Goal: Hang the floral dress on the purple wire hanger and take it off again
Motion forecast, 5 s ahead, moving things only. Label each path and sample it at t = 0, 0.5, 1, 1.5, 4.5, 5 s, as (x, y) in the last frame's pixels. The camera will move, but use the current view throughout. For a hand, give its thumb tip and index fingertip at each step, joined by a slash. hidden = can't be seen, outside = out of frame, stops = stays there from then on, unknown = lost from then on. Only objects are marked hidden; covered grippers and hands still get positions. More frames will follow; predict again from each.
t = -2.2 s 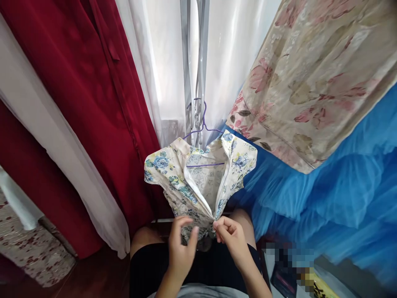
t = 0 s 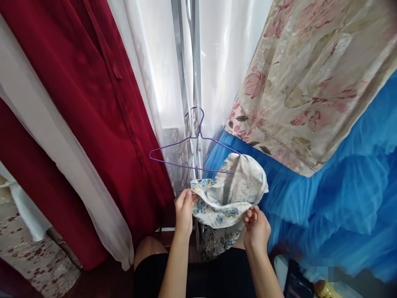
white dress with blue flowers: (225, 209) (221, 243) (225, 265) (198, 210) hidden hidden
left hand: (191, 190)/(193, 191) (222, 208)/(228, 212) unknown
right hand: (254, 204)/(251, 212) (233, 211)/(208, 220) (226, 246)/(222, 242) (217, 174)/(214, 163) unknown

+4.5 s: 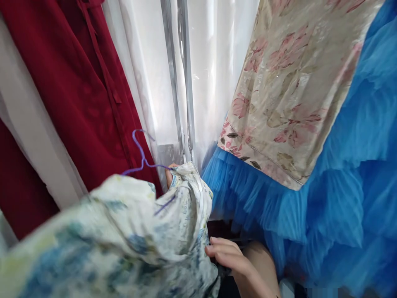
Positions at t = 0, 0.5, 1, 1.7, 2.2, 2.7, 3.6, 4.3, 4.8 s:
white dress with blue flowers: hidden hidden (177, 221) (186, 217) (181, 213) (185, 211) (182, 219) (210, 280) (213, 225)

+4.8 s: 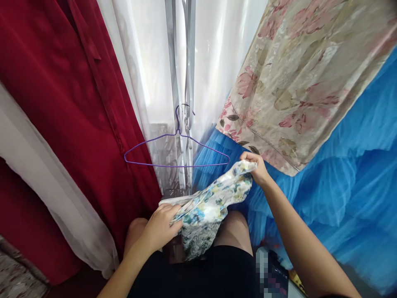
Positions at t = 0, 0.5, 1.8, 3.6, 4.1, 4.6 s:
white dress with blue flowers: (208, 209) (189, 202) (190, 194) (199, 196) (192, 207) (189, 197)
purple wire hanger: (178, 146) (178, 146) (173, 130) (209, 135) (189, 146) (191, 135)
left hand: (181, 218)/(182, 220) (159, 194)/(153, 206) (155, 137)/(156, 136) unknown
right hand: (239, 165)/(246, 166) (202, 147)/(203, 149) unknown

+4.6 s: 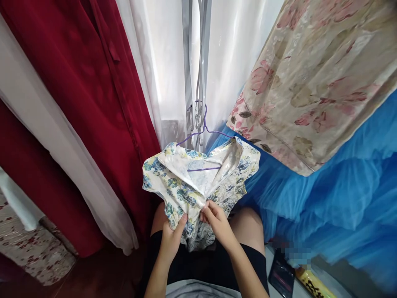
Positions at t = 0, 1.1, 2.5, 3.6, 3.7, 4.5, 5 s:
white dress with blue flowers: (198, 190) (197, 186) (200, 184) (210, 194) (219, 195) (221, 229) (206, 201)
left hand: (186, 215)/(183, 206) (203, 221)/(205, 221) (206, 154)/(205, 158) unknown
right hand: (204, 206)/(204, 217) (209, 178)/(206, 185) (209, 154)/(211, 162) (226, 204)/(223, 212) (242, 206)/(238, 213) (227, 237)/(214, 225) (225, 171)/(228, 170)

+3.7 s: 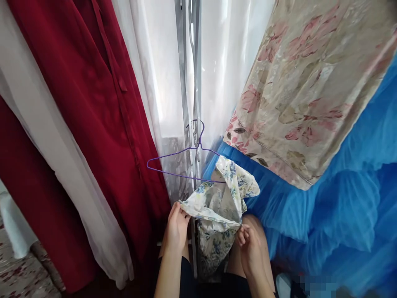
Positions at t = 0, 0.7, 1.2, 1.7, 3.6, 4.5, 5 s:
white dress with blue flowers: (218, 211) (221, 250) (205, 218) (191, 202) (202, 200) hidden hidden
purple wire hanger: (197, 159) (197, 159) (197, 159) (197, 159) (196, 148) hidden hidden
left hand: (180, 202)/(181, 204) (222, 274)/(227, 269) (171, 212)/(173, 213) (152, 177)/(155, 179) (173, 157)/(174, 160) unknown
right hand: (244, 223)/(240, 232) (226, 259)/(213, 246) (223, 186)/(226, 185) (214, 177)/(215, 183) (248, 161)/(233, 167) (237, 257)/(218, 229) unknown

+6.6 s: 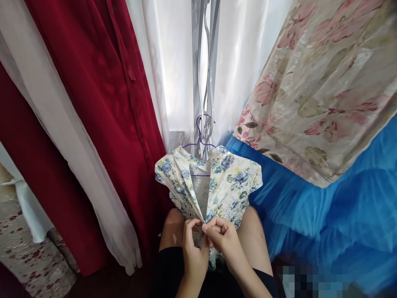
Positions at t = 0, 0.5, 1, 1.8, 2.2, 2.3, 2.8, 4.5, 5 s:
white dress with blue flowers: (211, 197) (204, 196) (206, 198) (208, 194) (217, 218) (225, 239) (261, 249) (205, 199) (215, 193)
purple wire hanger: (200, 151) (200, 151) (200, 151) (200, 151) (200, 151) (200, 151) (200, 151) (200, 151) (201, 137)
left hand: (203, 229)/(200, 224) (221, 240)/(224, 244) (203, 184)/(204, 176) (154, 186)/(154, 189) (197, 203)/(198, 206) (229, 209)/(232, 214) (229, 252)/(222, 256) (165, 148)/(162, 146) (179, 146)/(174, 152)
right hand: (203, 224)/(207, 235) (217, 178)/(219, 188) (217, 163)/(219, 169) (213, 200)/(222, 210) (241, 209)/(234, 215) (232, 225)/(219, 228) (266, 221)/(269, 222) (231, 157)/(230, 160) (253, 138)/(249, 147)

